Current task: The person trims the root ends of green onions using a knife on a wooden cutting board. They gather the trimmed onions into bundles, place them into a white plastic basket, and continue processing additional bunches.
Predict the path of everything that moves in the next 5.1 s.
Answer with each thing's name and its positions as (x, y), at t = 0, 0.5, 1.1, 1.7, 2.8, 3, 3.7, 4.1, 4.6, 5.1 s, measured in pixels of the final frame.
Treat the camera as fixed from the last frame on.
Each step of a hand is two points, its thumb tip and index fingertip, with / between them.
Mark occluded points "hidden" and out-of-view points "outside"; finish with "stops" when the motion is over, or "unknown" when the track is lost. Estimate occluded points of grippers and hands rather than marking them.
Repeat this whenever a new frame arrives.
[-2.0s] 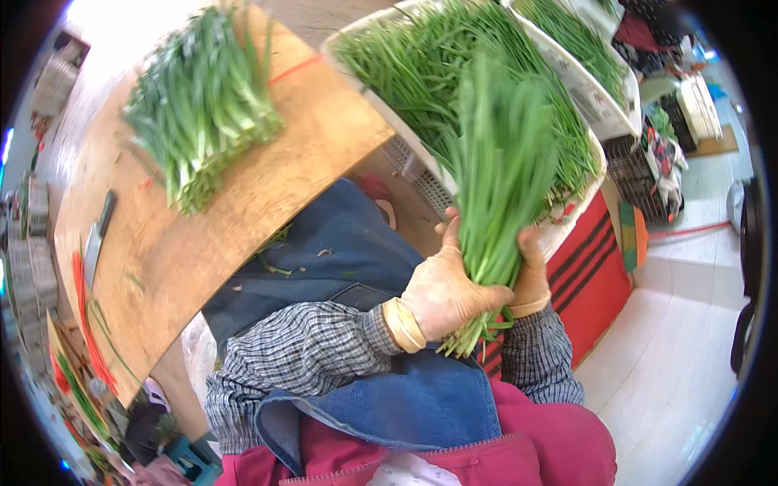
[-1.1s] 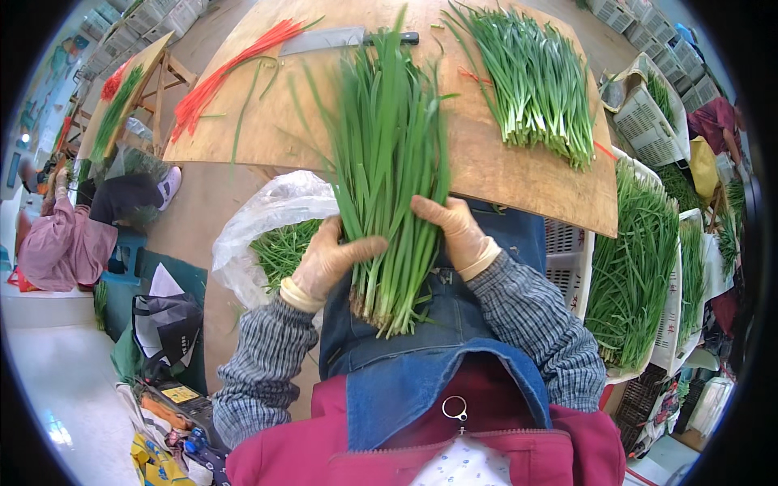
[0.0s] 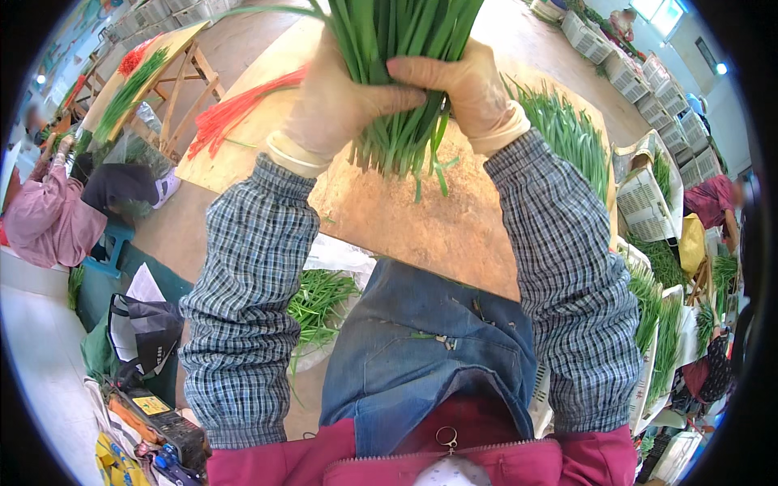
bunch of green onions: (401, 55) (404, 64) (414, 74) (405, 67) (255, 190) (288, 209) (386, 178) (331, 196) (318, 206) (313, 210)
cleaver with black handle: (370, 85) (370, 85) (370, 85) (370, 85) (370, 85) (370, 85) (370, 85) (370, 85) (396, 93) (471, 117)
left hand: (416, 100)/(389, 40) (432, 98)/(414, 52) (407, 147)/(386, 52) (362, 134)/(375, 105) (341, 209)/(341, 206) (334, 254)/(341, 243) (393, 221)/(381, 127) (385, 222)/(374, 160) (404, 218)/(395, 141) (401, 222)/(388, 145)
right hand: (389, 68)/(391, 41) (378, 69)/(376, 47) (378, 72)/(385, 54) (383, 73)/(388, 56) (300, 191)/(292, 178) (296, 213)/(294, 207) (267, 215)/(261, 201) (268, 270)/(257, 257) (450, 107)/(443, 87) (485, 162)/(480, 144)

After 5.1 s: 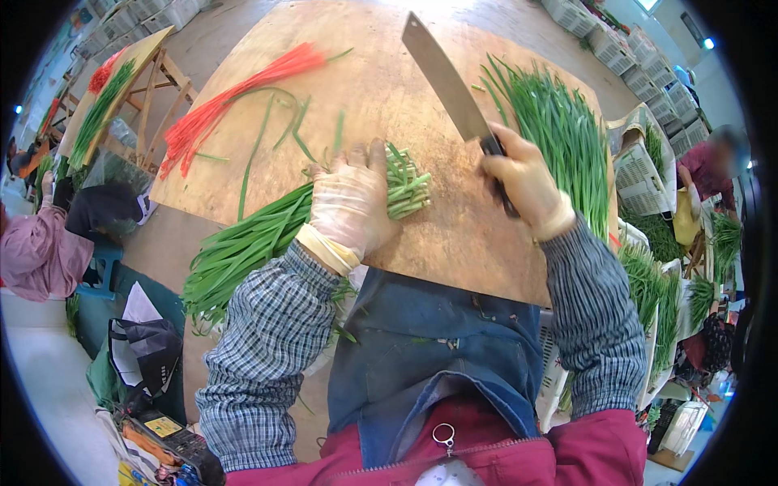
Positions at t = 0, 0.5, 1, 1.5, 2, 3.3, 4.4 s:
bunch of green onions: (295, 221) (291, 227) (289, 236) (290, 232) (290, 236) (284, 223) (282, 231)
cleaver with black handle: (459, 104) (477, 134) (439, 192) (436, 198) (416, 175) (398, 149) (446, 133)
left hand: (391, 225)/(371, 142) (386, 214)/(359, 157) (393, 211)/(364, 170) (406, 207)/(367, 172) (393, 210)/(374, 185) (395, 208)/(372, 188) (379, 234)/(370, 193)
right hand: (480, 157)/(472, 135) (488, 222)/(487, 190) (472, 258)/(481, 249) (466, 263)/(477, 260) (446, 240)/(459, 238) (422, 198)/(430, 196) (459, 171)/(477, 166)

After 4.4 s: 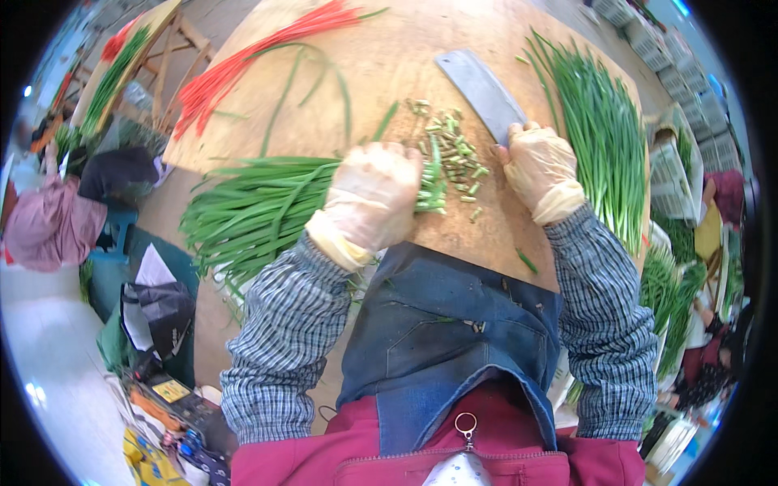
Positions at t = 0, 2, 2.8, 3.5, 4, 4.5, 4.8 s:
bunch of green onions: (304, 197) (322, 78) (330, 255) (335, 262) (337, 258) (265, 193) (255, 25)
cleaver with black handle: (489, 103) (503, 125) stops
left hand: (411, 205)/(404, 160) (325, 265)/(279, 178) (334, 288)/(329, 252) (332, 290)/(328, 255) (336, 301)/(330, 261) (314, 260)/(285, 194) (284, 0)/outside
right hand: (501, 145)/(519, 142) (392, 176)/(374, 183) (353, 387)/(350, 360) (390, 319)/(403, 258) (371, 280)/(373, 256) (233, 243)/(242, 154) outside

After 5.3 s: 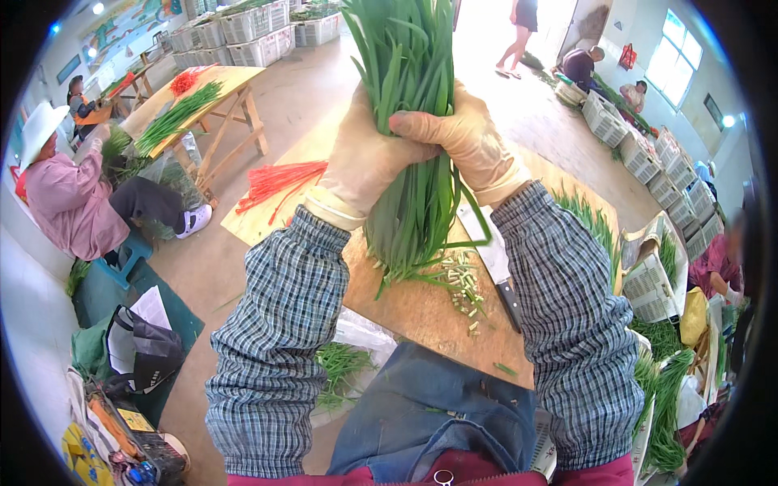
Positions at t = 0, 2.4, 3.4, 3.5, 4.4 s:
bunch of green onions: (411, 134) (421, 242) (467, 222) (424, 246) (414, 253)
left hand: (434, 150)/(398, 83) (325, 325)/(329, 299) (323, 391)/(321, 377) (339, 388)/(338, 373) (368, 347)/(335, 265)
right hand: (385, 126)/(396, 79) (519, 79)/(505, 78) (454, 123)/(462, 101) (449, 125)/(452, 114) (496, 28)/(495, 21)

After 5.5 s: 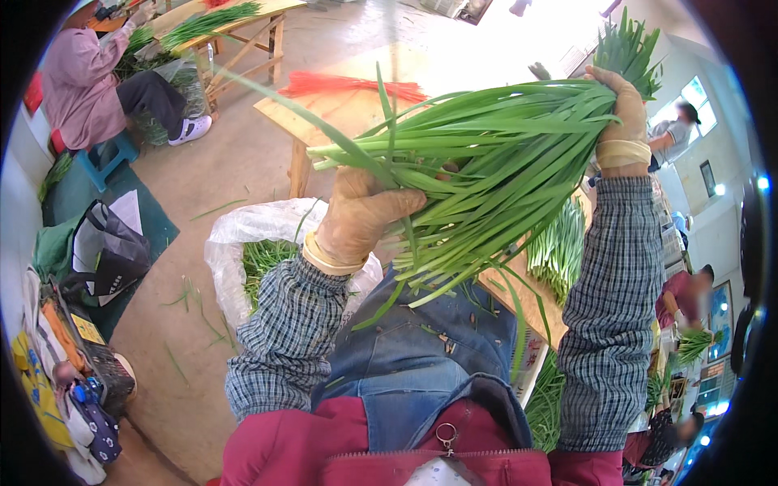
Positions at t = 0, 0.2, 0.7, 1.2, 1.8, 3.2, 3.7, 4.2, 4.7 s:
bunch of green onions: (504, 164) (511, 171) (510, 176) (501, 176) (521, 161) (425, 192) (482, 218) (485, 222) (480, 230)
left hand: (423, 202)/(433, 160) (415, 200)/(431, 165) (425, 225)/(431, 196) (351, 231)/(361, 212) (410, 251)/(410, 235) (274, 259)/(263, 239) (272, 250)/(271, 244) (428, 254)/(408, 252) (344, 268)/(346, 263)
right hand: (595, 67)/(591, 69) (602, 78)/(594, 76) (595, 87)/(589, 85) (595, 87)/(585, 84) (630, 85)/(618, 71) (500, 121)/(489, 122) (559, 185)/(554, 186) (563, 191)/(559, 190) (561, 193)/(557, 193)

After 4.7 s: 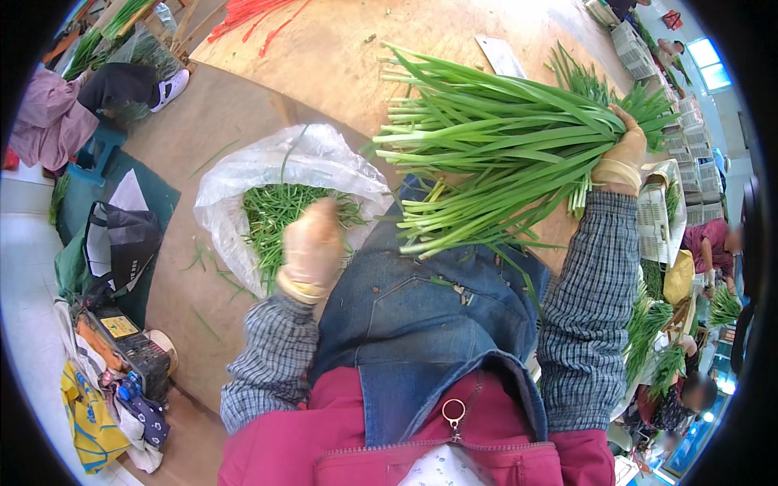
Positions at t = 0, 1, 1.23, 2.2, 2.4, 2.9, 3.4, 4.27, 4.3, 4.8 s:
bunch of green onions: (511, 146) (516, 153) (513, 153) (518, 156) (519, 155) (524, 163) (523, 173) (526, 199) (525, 197) (539, 215)
left hand: (333, 213)/(335, 206) (375, 198)/(374, 198) (322, 219)/(323, 206) (359, 173)/(334, 128) (379, 165)/(379, 145) (399, 167)/(382, 171) (374, 183)/(352, 148) (386, 197)/(402, 156) (381, 191)/(404, 156) (339, 218)/(326, 197)
right hand: (614, 107)/(609, 106) (622, 109)/(618, 110) (623, 111)/(619, 108) (625, 107)/(621, 108) (623, 106)/(618, 104) (628, 97)/(620, 90) (627, 99)/(620, 90) (652, 123)/(642, 108) (655, 126)/(644, 110) (662, 152)/(654, 134)

